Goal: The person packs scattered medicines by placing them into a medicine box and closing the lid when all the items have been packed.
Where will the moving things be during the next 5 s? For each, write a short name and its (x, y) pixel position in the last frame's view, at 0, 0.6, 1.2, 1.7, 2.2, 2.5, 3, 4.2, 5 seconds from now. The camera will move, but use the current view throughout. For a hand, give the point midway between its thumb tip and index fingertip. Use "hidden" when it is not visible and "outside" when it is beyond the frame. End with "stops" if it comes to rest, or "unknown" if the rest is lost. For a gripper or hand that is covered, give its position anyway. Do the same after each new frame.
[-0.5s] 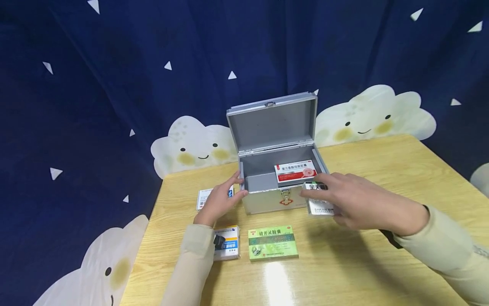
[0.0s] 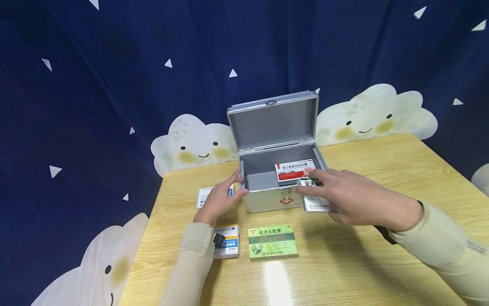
white and green medicine box: (324, 194) (319, 183) (311, 169) (307, 169) (305, 169) (302, 168) (296, 164) (286, 167) (286, 165)
right hand: (315, 198) (309, 187) (302, 174) (298, 174) (295, 174) (294, 176) (287, 172) (274, 174) (277, 171)

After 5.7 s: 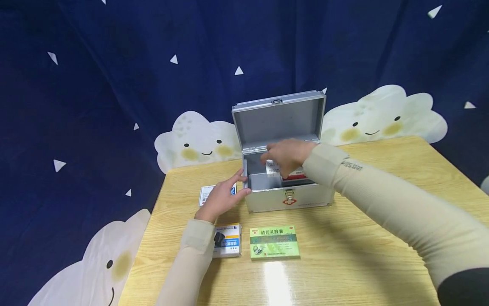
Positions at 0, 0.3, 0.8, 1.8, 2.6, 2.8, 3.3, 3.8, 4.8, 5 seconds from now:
white and green medicine box: (287, 162) (289, 164) (290, 163) (293, 164) (296, 167) stops
right hand: (277, 171) (278, 171) (280, 172) (284, 173) stops

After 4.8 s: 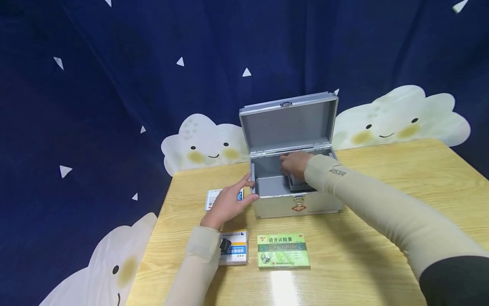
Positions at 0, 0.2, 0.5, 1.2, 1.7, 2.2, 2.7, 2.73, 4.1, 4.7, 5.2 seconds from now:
right hand: (296, 175) (295, 175) (296, 176) (296, 174) (296, 176) (298, 168) (322, 154) (323, 154) (333, 183) (308, 219) (281, 243)

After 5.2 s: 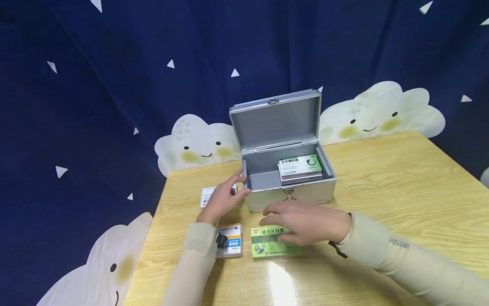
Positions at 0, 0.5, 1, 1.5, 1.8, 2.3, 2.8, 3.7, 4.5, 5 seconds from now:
right hand: (272, 232) (267, 242) (265, 249) (264, 251) (263, 253) (267, 248) (268, 250) (268, 251) (271, 250) (271, 244)

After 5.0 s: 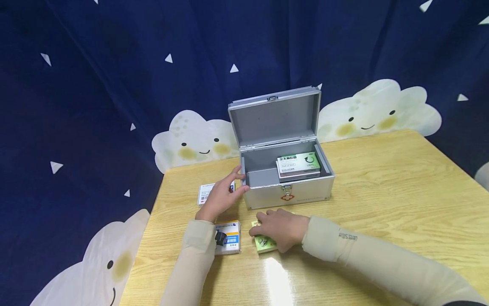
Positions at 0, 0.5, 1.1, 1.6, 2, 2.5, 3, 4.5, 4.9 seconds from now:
yellow-green medicine box: (278, 235) (286, 233) (288, 233) (290, 232) (292, 230) (294, 229) (298, 225) (303, 200) (302, 193)
right hand: (269, 241) (278, 241) (280, 239) (280, 237) (283, 236) (284, 235) (288, 230) (294, 207) (294, 198)

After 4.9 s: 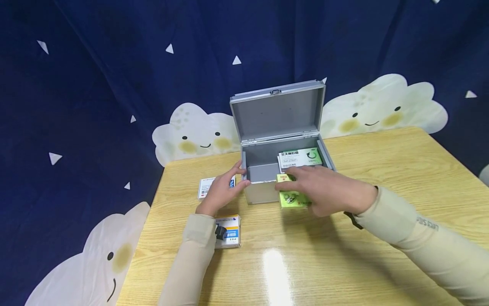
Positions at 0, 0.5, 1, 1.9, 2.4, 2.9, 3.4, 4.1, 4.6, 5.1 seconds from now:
yellow-green medicine box: (304, 190) (305, 183) (305, 178) (301, 165) (302, 162) (301, 156) stops
right hand: (295, 194) (296, 188) (295, 184) (292, 171) (293, 167) (291, 160) (288, 157) stops

